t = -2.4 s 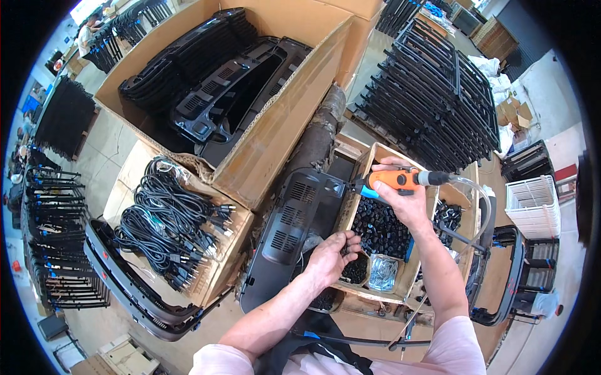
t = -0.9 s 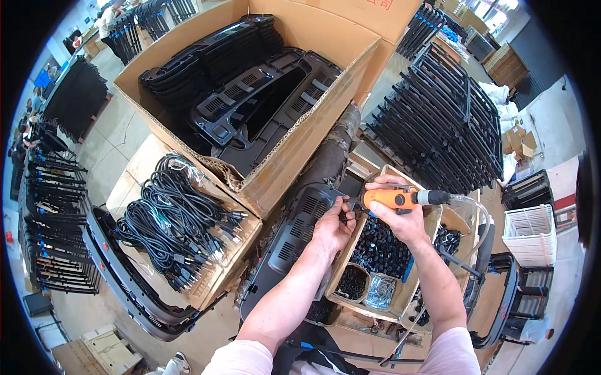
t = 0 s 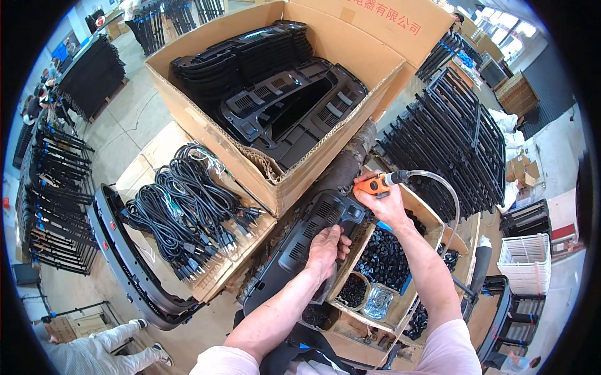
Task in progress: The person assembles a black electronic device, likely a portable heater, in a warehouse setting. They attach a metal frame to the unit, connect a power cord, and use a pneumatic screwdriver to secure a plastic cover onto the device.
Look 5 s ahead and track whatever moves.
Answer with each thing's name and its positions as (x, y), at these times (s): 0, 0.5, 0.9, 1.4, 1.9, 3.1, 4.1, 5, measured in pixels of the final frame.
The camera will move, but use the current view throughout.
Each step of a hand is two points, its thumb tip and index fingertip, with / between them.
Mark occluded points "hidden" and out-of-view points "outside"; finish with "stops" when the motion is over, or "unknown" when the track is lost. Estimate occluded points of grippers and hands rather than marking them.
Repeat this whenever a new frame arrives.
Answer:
orange pneumatic screwdriver: (377, 185) (374, 186) (378, 211) (365, 206) (341, 192) (407, 372) (421, 332) (403, 281)
left hand: (337, 227)/(344, 231) (330, 224)/(338, 230) (318, 210)/(325, 213) (316, 209)/(328, 210) (332, 248)/(343, 249) (332, 311)/(335, 316) (346, 251)/(347, 241) (364, 271)/(372, 278)
right hand: (358, 193)/(361, 183) (356, 196)/(361, 176) (358, 219)/(363, 192) (345, 213)/(351, 187) (323, 201)/(326, 188) (394, 366)/(415, 352) (409, 327)/(418, 317) (378, 295)/(381, 292)

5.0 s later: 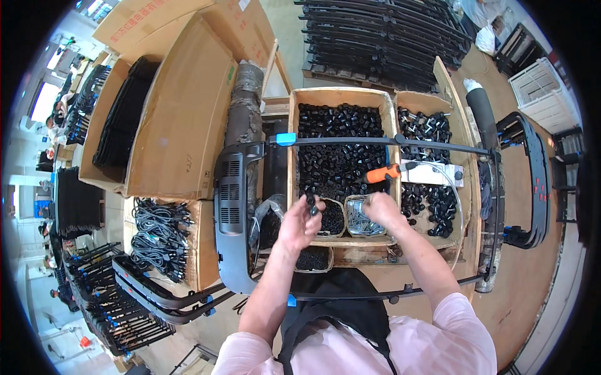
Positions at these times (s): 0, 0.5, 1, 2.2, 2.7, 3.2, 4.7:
small black plastic clips: (311, 202) (321, 233) (295, 240) hidden hidden (242, 256) hidden
left hand: (303, 196)/(316, 199) (315, 231)/(326, 228) (298, 248)/(299, 242) (235, 268)/(244, 262) (232, 276)/(241, 270) (235, 258)/(244, 250) (245, 249)/(259, 244)
right hand: (365, 207)/(370, 202) (365, 210)/(368, 208) (297, 236)/(300, 231) (231, 257)/(227, 247) (229, 253)/(229, 245) (235, 247)/(238, 243) (225, 183)/(224, 174)

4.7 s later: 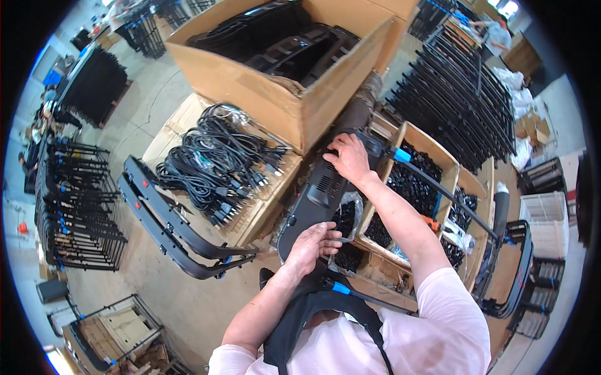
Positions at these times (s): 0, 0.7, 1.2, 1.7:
left hand: (323, 224)/(333, 226) (369, 234)/(373, 240) (376, 224)/(380, 231) (379, 216)/(381, 222)
right hand: (332, 156)/(334, 148) (368, 227)/(372, 215) (368, 225)/(371, 226) (376, 219)/(373, 220)

